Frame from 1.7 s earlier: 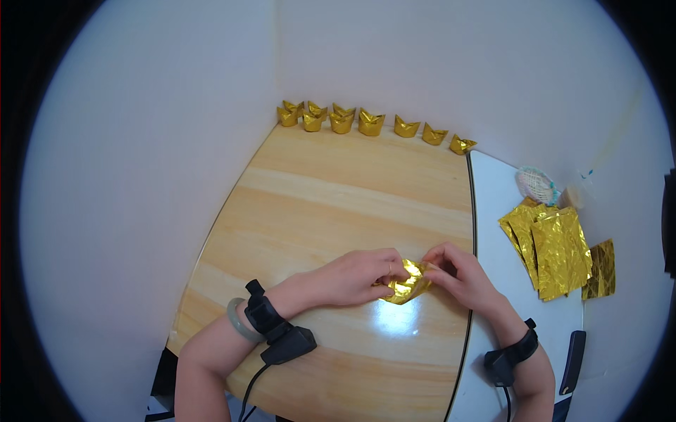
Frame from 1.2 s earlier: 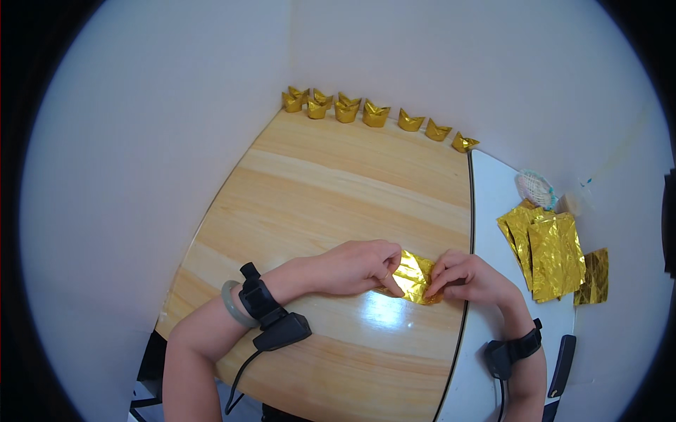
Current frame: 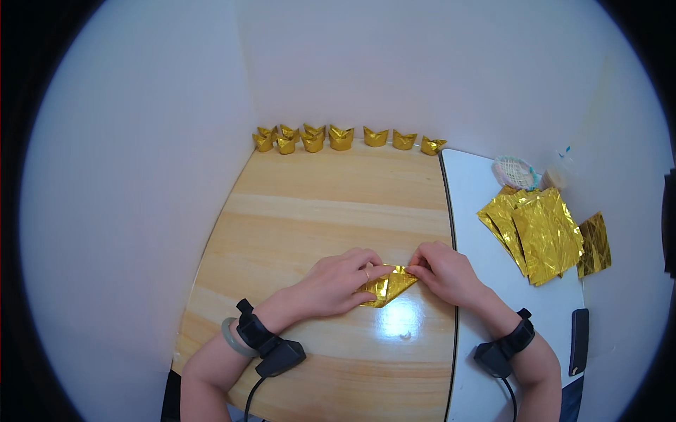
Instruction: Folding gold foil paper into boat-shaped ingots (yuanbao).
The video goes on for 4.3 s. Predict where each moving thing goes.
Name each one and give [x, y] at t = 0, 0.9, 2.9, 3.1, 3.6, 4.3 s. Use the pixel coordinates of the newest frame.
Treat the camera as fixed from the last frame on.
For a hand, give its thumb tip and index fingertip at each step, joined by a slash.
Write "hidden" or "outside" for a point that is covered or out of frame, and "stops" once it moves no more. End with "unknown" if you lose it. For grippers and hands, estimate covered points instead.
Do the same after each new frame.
left hand: [372, 296]/[391, 274] [377, 300]/[394, 283] [381, 302]/[400, 279] [382, 303]/[401, 268] [379, 303]/[400, 282] [377, 294]/[387, 253]
right hand: [412, 270]/[419, 267] [423, 270]/[431, 254] [396, 304]/[414, 271] [398, 302]/[416, 270] [419, 280]/[437, 261] [413, 290]/[420, 259]

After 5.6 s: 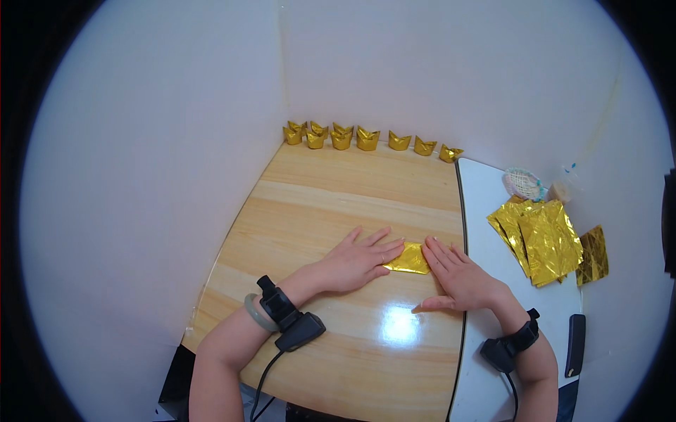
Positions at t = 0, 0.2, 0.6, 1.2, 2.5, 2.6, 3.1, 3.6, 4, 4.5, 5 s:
folded gold foil paper: [409, 258] [411, 258] [410, 259] [406, 254] [397, 266] [399, 267] [404, 278] [404, 273] [407, 261] [404, 269] [403, 269]
left hand: [388, 273]/[402, 247] [389, 270]/[402, 245] [390, 267]/[400, 246] [381, 267]/[390, 258] [387, 266]/[393, 246] [386, 267]/[393, 256] [380, 279]/[392, 268] [382, 279]/[390, 260] [383, 265]/[386, 251] [383, 280]/[394, 265] [383, 287]/[402, 255]
right hand: [421, 311]/[428, 247] [420, 314]/[421, 253] [415, 310]/[422, 250] [414, 279]/[416, 251] [429, 257]/[437, 234] [428, 260]/[432, 240] [423, 278]/[422, 263] [424, 276]/[429, 261] [429, 264]/[435, 255] [436, 270]/[429, 261] [414, 310]/[426, 250]

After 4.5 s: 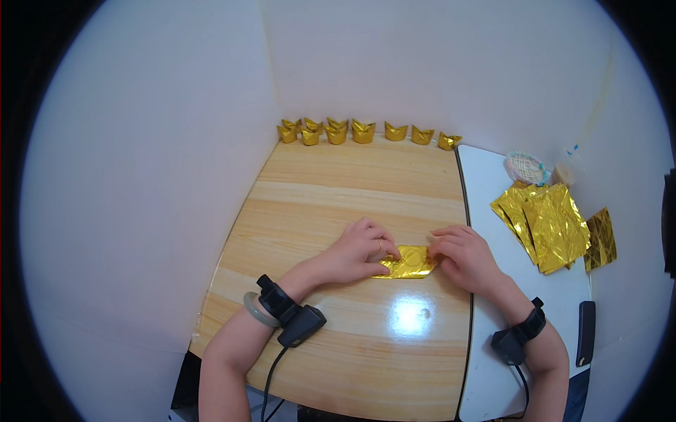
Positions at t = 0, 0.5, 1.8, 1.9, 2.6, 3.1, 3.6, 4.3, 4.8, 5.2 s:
folded gold foil paper: [408, 262] [407, 262] [412, 280] [412, 280] [407, 294] [409, 296] [410, 296] [413, 294] [406, 291] [408, 292]
left hand: [387, 275]/[397, 258] [387, 282]/[405, 247] [385, 306]/[389, 296] [383, 305]/[386, 296] [392, 298]/[386, 291] [387, 303]/[389, 294] [386, 305]/[389, 295] [389, 308]/[406, 296] [394, 303]/[404, 293] [391, 298]/[403, 289]
right hand: [440, 261]/[433, 252] [420, 303]/[429, 241] [426, 305]/[420, 286] [427, 304]/[422, 288] [424, 302]/[432, 284] [428, 297]/[436, 285] [427, 295]/[436, 284] [426, 292]/[437, 285] [417, 291]/[431, 277] [415, 290]/[431, 275]

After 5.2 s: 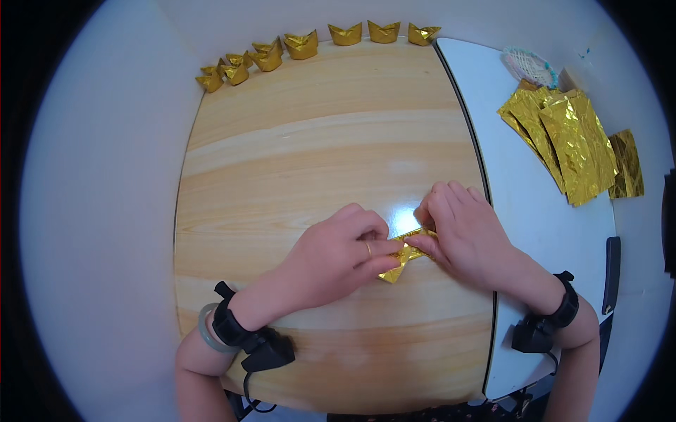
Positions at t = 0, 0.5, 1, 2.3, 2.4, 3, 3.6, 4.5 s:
folded gold foil paper: [405, 250] [401, 250] [408, 245] [403, 239] [402, 240] [413, 248] [406, 244] [403, 235]
left hand: [383, 264]/[397, 250] [390, 268]/[391, 255] [389, 269]/[389, 257] [377, 292]/[404, 258] [377, 291]/[402, 260] [392, 254]/[397, 237] [396, 268]/[406, 236] [395, 270]/[399, 229]
right hand: [413, 243]/[432, 221] [414, 243]/[431, 219] [427, 235]/[433, 216] [423, 295]/[419, 239] [429, 286]/[423, 233] [458, 283]/[436, 237] [439, 278]/[421, 267] [421, 250]/[426, 236]

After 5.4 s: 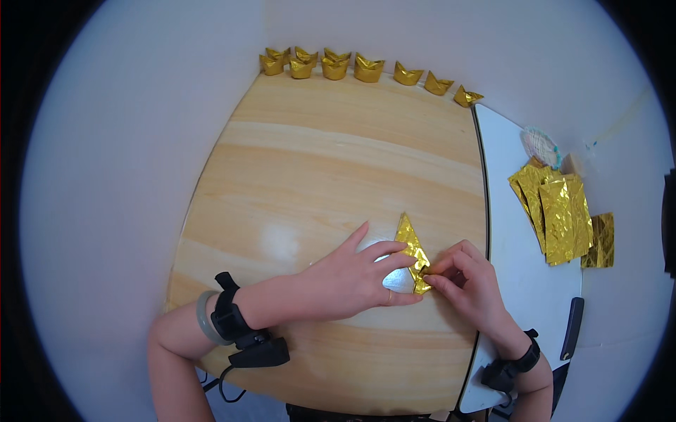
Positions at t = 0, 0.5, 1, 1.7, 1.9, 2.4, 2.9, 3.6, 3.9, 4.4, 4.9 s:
folded gold foil paper: [413, 257] [411, 257] [410, 257] [409, 258] [410, 260] [408, 251] [398, 230] [407, 227] [403, 227] [398, 225] [403, 235]
left hand: [382, 296]/[415, 299] [381, 295]/[424, 301] [378, 297]/[422, 296] [377, 301]/[416, 300] [379, 303]/[415, 301] [386, 300]/[416, 290] [403, 283]/[423, 256] [395, 241]/[398, 218] [387, 223]/[393, 201] [384, 220]/[391, 202] [386, 235]/[400, 226]
right hand: [431, 277]/[439, 271] [430, 276]/[440, 273] [429, 278]/[440, 274] [429, 280]/[438, 263] [429, 283]/[439, 264] [429, 263]/[441, 253] [422, 244]/[425, 234] [421, 240]/[424, 218] [421, 243]/[429, 216] [422, 251]/[420, 227] [425, 247]/[420, 229]

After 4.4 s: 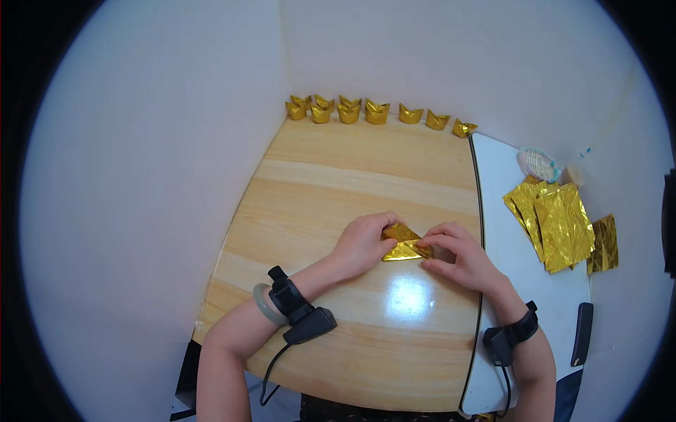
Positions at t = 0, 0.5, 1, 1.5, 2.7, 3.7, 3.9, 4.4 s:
folded gold foil paper: [405, 244] [409, 252] [411, 256] [417, 265] [416, 270] [410, 263] stops
left hand: [393, 241]/[399, 225] [395, 253]/[406, 245] [404, 253]/[406, 243] [418, 261]/[414, 252] [397, 262]/[398, 253] [401, 283]/[400, 249] [402, 284]/[401, 249] [403, 261]/[398, 249]
right hand: [426, 265]/[423, 245] [428, 261]/[423, 246] [425, 257]/[431, 242] [422, 247]/[424, 239] [442, 280]/[421, 274] [429, 275]/[423, 266] [424, 264]/[426, 262] [420, 258]/[428, 257]

